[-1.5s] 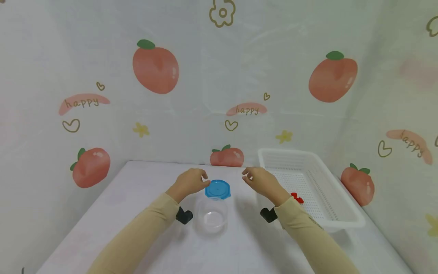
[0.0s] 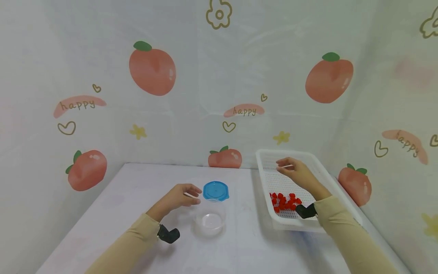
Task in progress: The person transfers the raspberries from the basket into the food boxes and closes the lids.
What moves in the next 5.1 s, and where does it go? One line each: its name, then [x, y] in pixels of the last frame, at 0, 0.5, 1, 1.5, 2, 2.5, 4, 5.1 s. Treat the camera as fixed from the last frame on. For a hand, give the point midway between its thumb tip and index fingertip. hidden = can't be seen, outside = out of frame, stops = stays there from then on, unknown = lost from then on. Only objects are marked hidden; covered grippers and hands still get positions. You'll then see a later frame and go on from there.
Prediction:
red raspberry: [281, 196] [281, 196] [281, 196] [281, 196] [281, 196] hidden [280, 196] [279, 173]
left hand: [197, 198] [198, 201] [198, 203] [199, 205] stops
right hand: [276, 167] [279, 174] [282, 180] [280, 186] [278, 191] [276, 195] [279, 199] [277, 176]

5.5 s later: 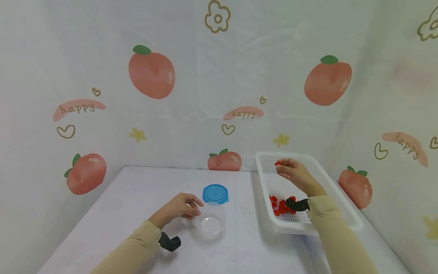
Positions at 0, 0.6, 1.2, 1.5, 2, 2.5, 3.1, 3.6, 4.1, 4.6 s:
red raspberry: [278, 164] [264, 164] [236, 189] [227, 201] [224, 211] [223, 212] [213, 218] stops
right hand: [276, 166] [264, 166] [234, 191] [224, 203] [221, 212] [219, 213] [220, 215] [219, 212] [231, 186] [266, 151]

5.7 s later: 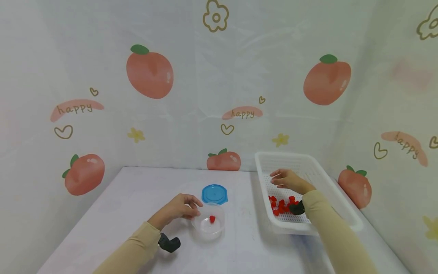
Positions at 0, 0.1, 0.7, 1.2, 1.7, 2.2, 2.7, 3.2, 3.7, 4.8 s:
red raspberry: [273, 199] [273, 199] [273, 199] [273, 199] [273, 198] [273, 187] [275, 171] [272, 160] [253, 170] [225, 216]
right hand: [270, 180] [270, 183] [273, 197] [273, 201] [272, 202] [272, 191] [272, 173] [271, 161] [251, 173] [221, 218]

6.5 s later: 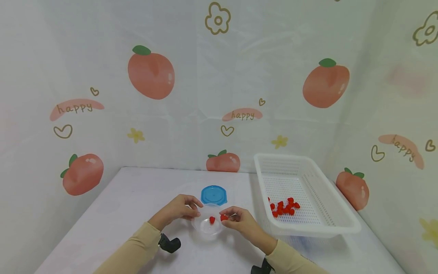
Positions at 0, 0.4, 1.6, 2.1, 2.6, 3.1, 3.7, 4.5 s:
red raspberry: [224, 218] [223, 218] [216, 230] stops
right hand: [219, 219] [218, 220] [219, 220] [224, 207] [249, 171] [272, 157] [270, 177] [266, 196]

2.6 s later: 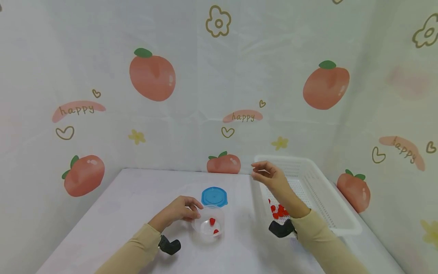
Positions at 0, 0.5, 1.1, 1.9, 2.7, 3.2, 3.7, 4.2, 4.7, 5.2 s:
red raspberry: [270, 201] [270, 201] [270, 201] [270, 201] [270, 200] [270, 199] [267, 185] [268, 167] [257, 163] [243, 176]
right hand: [249, 173] [272, 159] [271, 178] [266, 197] [266, 204] [267, 204] [265, 189] [265, 169] [254, 165] [239, 178]

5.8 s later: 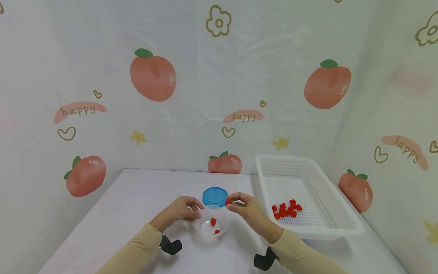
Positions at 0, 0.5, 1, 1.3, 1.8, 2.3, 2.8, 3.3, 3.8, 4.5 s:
red raspberry: [229, 202] [226, 212] [225, 213] [224, 213] [218, 224] stops
right hand: [224, 203] [221, 214] [220, 215] [220, 215] [220, 216] [221, 214] [226, 201] [259, 166] [286, 160] [289, 181]

